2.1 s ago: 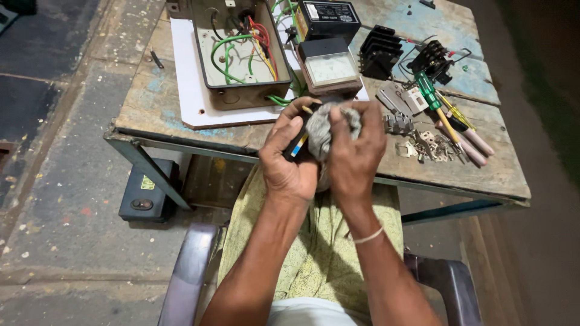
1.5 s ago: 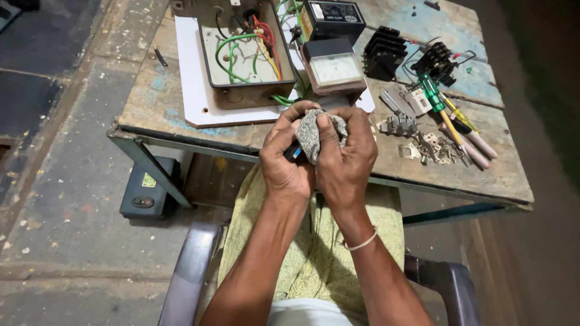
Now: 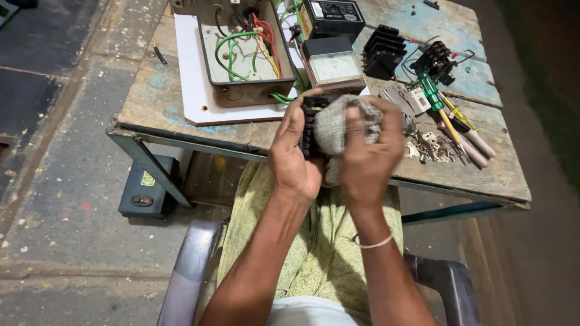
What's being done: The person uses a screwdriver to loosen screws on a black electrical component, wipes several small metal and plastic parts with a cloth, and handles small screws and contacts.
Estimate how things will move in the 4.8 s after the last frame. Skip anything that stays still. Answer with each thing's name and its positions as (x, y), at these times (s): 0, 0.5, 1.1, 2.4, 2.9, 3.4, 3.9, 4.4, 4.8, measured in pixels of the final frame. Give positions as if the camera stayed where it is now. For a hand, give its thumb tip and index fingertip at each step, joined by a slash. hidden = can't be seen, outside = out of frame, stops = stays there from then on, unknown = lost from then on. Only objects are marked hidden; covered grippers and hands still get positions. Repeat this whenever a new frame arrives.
black ribbed plastic contact block: (314, 127) (297, 124) (299, 116) (291, 113) (293, 119) (296, 121) (293, 117) (309, 120) (302, 123)
grey speckled cloth: (343, 128) (327, 146) (312, 132) (302, 130) (306, 149) (306, 148) (301, 132) (317, 138) (308, 155)
left hand: (291, 110)/(314, 94) (266, 108)/(294, 89) (278, 109)/(302, 91) (269, 106)/(290, 88) (269, 107)/(290, 91) (276, 108)/(294, 94) (272, 107)/(293, 91) (289, 114)/(313, 99) (277, 110)/(301, 97)
right hand: (352, 109)/(356, 105) (328, 133)/(341, 128) (315, 120)/(321, 109) (308, 112)/(316, 111) (312, 132)/(316, 133) (313, 131)/(314, 134) (308, 110)/(314, 107) (323, 115)/(329, 115) (315, 141)/(319, 136)

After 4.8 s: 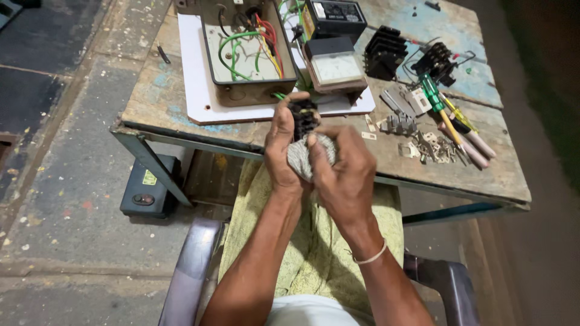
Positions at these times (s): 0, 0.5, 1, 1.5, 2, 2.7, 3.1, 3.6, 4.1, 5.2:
grey speckled cloth: (310, 155) (311, 149) (304, 159) (302, 155) (303, 167) (306, 131) (307, 124) (316, 143) (312, 139) (310, 153)
left hand: (280, 110)/(303, 97) (288, 117)/(311, 102) (279, 112)/(302, 98) (287, 111)/(311, 97) (281, 112)/(306, 97) (286, 114)/(308, 99) (290, 111)/(307, 91) (298, 118)/(314, 100) (299, 123)/(313, 102) (268, 109)/(293, 91)
right hand: (317, 141)/(321, 136) (323, 129)/(321, 122) (315, 139)/(312, 136) (318, 137)/(317, 127) (318, 153)/(316, 140) (317, 112)/(318, 96) (322, 108)/(322, 92) (327, 123)/(329, 116) (314, 112)/(318, 107) (314, 137)/(319, 126)

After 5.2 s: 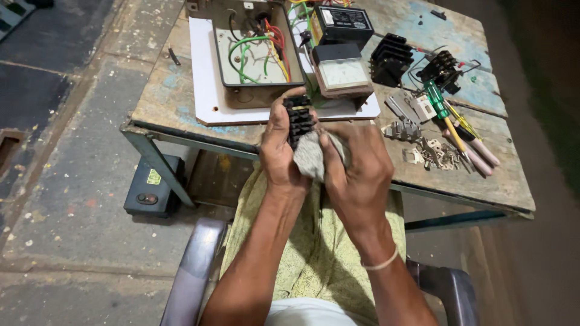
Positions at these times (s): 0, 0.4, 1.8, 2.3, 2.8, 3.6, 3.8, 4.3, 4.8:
black ribbed plastic contact block: (300, 122) (305, 126) (302, 118) (304, 118) (305, 120) (312, 123) (313, 123) (316, 127) (311, 124)
grey speckled cloth: (315, 155) (311, 170) (315, 160) (323, 164) (314, 167) (322, 166) (323, 165) (328, 174) (333, 169)
left hand: (276, 110)/(300, 94) (279, 109)/(302, 94) (278, 105)/(287, 91) (276, 105)/(290, 88) (280, 106)/(294, 91) (288, 111)/(301, 93) (291, 106)/(303, 91) (294, 110)/(307, 92) (287, 110)/(304, 92)
right hand: (320, 139)/(325, 128) (316, 163)/(317, 150) (323, 148)/(321, 137) (339, 154)/(338, 140) (319, 158)/(318, 144) (325, 160)/(324, 148) (321, 167)/(317, 157) (335, 163)/(331, 150) (339, 152)/(341, 141)

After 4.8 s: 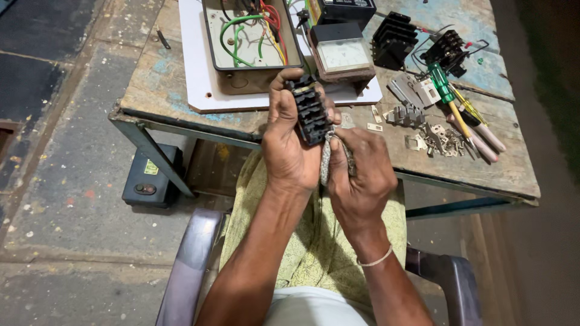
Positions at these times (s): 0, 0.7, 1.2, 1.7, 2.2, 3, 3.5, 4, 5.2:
black ribbed plastic contact block: (308, 110) (312, 124) (304, 130) (306, 136) (299, 127) (334, 132) (350, 125) (341, 144) (346, 158)
grey speckled cloth: (332, 158) (340, 164) (339, 155) (338, 160) (325, 174) (373, 153) (352, 158) (378, 158) (377, 164)
left hand: (281, 95)/(300, 76) (282, 117)/(291, 97) (293, 124)/(301, 107) (295, 126)/(302, 108) (286, 117)/(292, 103) (315, 108)/(334, 97) (354, 113)/(355, 101) (349, 121)/(360, 125) (364, 135)/(363, 147)
right hand: (337, 140)/(340, 129) (347, 129)/(351, 125) (338, 133)/(342, 131) (339, 136)/(345, 136) (320, 150)/(326, 148) (381, 129)/(387, 111) (353, 141)/(362, 133) (385, 136)/(388, 124) (376, 141)/(378, 130)

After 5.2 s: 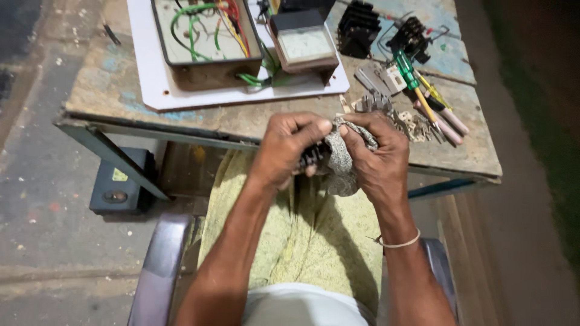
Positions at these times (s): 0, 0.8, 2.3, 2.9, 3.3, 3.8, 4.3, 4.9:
black ribbed plastic contact block: (314, 150) (316, 148) (313, 126) (304, 118) (307, 122) (307, 121) (306, 120) (311, 104)
grey speckled cloth: (344, 154) (342, 140) (321, 142) (305, 139) (321, 138) (317, 147) (316, 146) (334, 142)
left hand: (329, 125)/(330, 138) (332, 124)/(333, 134) (319, 111)/(322, 105) (295, 111)/(307, 88) (298, 121)/(312, 91) (302, 124)/(312, 90) (301, 124)/(309, 88) (315, 110)/(314, 87)
right hand: (342, 130)/(344, 120) (337, 120)/(341, 114) (332, 133)/(327, 120) (313, 128)/(314, 113) (322, 123)/(324, 111) (320, 124)/(321, 114) (317, 128)/(318, 115) (330, 123)/(335, 105)

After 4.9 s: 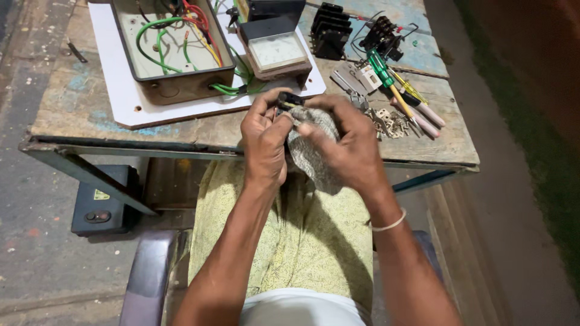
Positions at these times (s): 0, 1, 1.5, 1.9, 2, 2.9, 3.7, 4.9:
black ribbed plastic contact block: (286, 110) (285, 101) (281, 101) (279, 101) (279, 99) (278, 102) (280, 111) (281, 111)
grey speckled cloth: (313, 147) (309, 144) (302, 152) (296, 153) (292, 159) (292, 164) (289, 171) (287, 172)
green-handled screwdriver with yellow shaft: (391, 85) (451, 38) (376, 100) (364, 155) (361, 159) (370, 166) (366, 138) (367, 140)
left hand: (291, 116)/(289, 94) (294, 111)/(287, 80) (289, 112)/(286, 80) (288, 115)/(283, 83) (286, 113)/(282, 82) (285, 116)/(281, 82) (288, 125)/(285, 91) (285, 128)/(289, 90)
right hand: (307, 128)/(310, 110) (442, 51)/(435, 47) (339, 96)/(332, 97) (314, 119)/(316, 117) (314, 121)/(307, 117) (330, 116)/(313, 115) (331, 104)/(308, 116) (331, 108)/(311, 119)

